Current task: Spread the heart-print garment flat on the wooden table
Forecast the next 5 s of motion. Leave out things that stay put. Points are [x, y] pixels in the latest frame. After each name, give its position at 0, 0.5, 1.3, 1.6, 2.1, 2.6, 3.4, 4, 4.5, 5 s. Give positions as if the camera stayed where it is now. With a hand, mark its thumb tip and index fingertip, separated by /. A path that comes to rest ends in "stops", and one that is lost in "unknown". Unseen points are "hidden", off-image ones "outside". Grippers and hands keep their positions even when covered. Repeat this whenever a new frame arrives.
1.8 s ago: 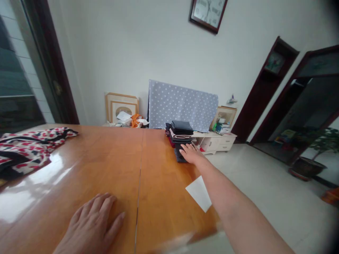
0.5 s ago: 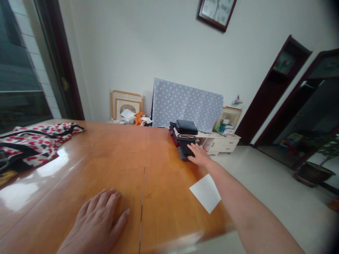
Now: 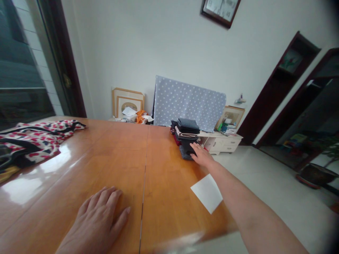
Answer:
left hand: [126, 212]/[122, 196] [125, 211]/[121, 195] [126, 211]/[121, 195] [126, 211]/[121, 195] [125, 212]/[120, 196] [125, 212]/[121, 196] [126, 212]/[120, 196] [120, 222]/[115, 210] [118, 222]/[114, 208] [51, 187]/[51, 180]
right hand: [192, 155]/[190, 144] [196, 157]/[192, 147] [191, 156]/[188, 145] [188, 156]/[188, 144] [185, 145]/[186, 141] [186, 142]/[188, 138] [154, 185]/[159, 176] [155, 186]/[158, 176] [155, 188]/[158, 179] [157, 188]/[161, 178]

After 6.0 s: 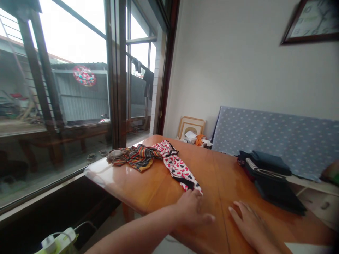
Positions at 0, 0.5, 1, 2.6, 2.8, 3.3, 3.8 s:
heart-print shirt with black trim: [176, 167] [189, 186] [197, 192] [199, 206] [194, 209] [171, 195] [168, 193]
left hand: [215, 223]/[204, 204] [188, 202]/[184, 188] [210, 224]/[212, 226] [206, 223]/[210, 219] [191, 196]/[192, 189] [182, 182]/[184, 173] [154, 168]/[158, 164]
right hand: [233, 211]/[235, 204] [233, 210]/[235, 203] [233, 209]/[234, 204] [233, 237]/[221, 234] [226, 233]/[219, 232] [210, 217]/[213, 201] [243, 187]/[241, 184]

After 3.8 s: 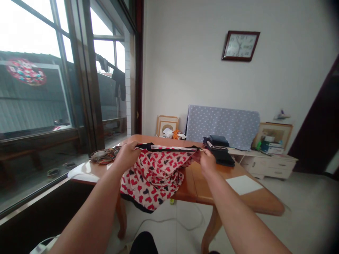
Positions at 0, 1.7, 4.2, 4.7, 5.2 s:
heart-print shirt with black trim: [155, 174] [174, 184] hidden [178, 148] [173, 150]
left hand: [145, 149]/[146, 147] [181, 176]/[179, 170] unknown
right hand: [197, 151]/[197, 150] [178, 189]/[177, 184] unknown

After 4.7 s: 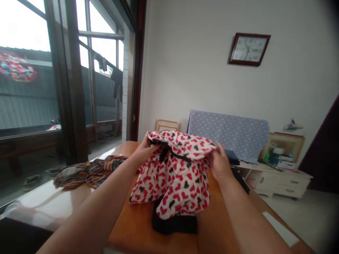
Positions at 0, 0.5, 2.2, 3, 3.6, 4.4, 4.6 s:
heart-print shirt with black trim: [175, 176] [169, 172] [175, 193] [173, 193] [174, 193] [169, 199] [169, 199]
left hand: [160, 148]/[153, 134] [147, 186]/[148, 179] [122, 207]/[114, 202] [108, 214]/[104, 206] [137, 229]/[135, 227] [130, 201]/[129, 201] [130, 185]/[132, 177]
right hand: [211, 150]/[216, 145] [194, 192]/[194, 185] [226, 232]/[225, 230] [252, 243]/[250, 246] [252, 246]/outside [195, 200]/[196, 205] [186, 181]/[186, 186]

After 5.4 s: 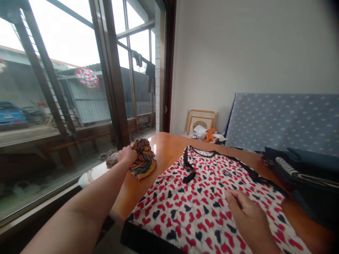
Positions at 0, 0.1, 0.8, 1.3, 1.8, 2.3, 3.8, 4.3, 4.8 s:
heart-print shirt with black trim: [208, 200] [208, 200] [208, 200] [207, 197] [199, 196] [195, 190] stops
left hand: [136, 150]/[134, 151] [134, 157]/[131, 156] [197, 166]/[186, 168] [194, 169]/[194, 168] [166, 146]/[166, 142] [177, 160]/[171, 154] [166, 208]/[166, 190] [180, 214]/[177, 194] [189, 228]/[186, 203]
right hand: [228, 197]/[227, 200] [227, 196]/[226, 201] [223, 194]/[222, 201] [220, 195]/[219, 204] [216, 195]/[217, 204] [218, 196]/[217, 203] [248, 209]/[244, 213] outside outside

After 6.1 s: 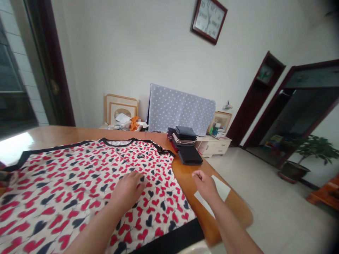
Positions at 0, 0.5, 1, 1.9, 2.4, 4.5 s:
heart-print shirt with black trim: [101, 187] [101, 187] [101, 187] [101, 187] [101, 187] [92, 197]
left hand: [145, 182]/[144, 176] [149, 185]/[148, 182] [147, 187]/[148, 182] [148, 187]/[148, 182] [147, 188]/[148, 182] [144, 179]/[144, 179]
right hand: [194, 174]/[193, 177] [184, 151]/[182, 150] stops

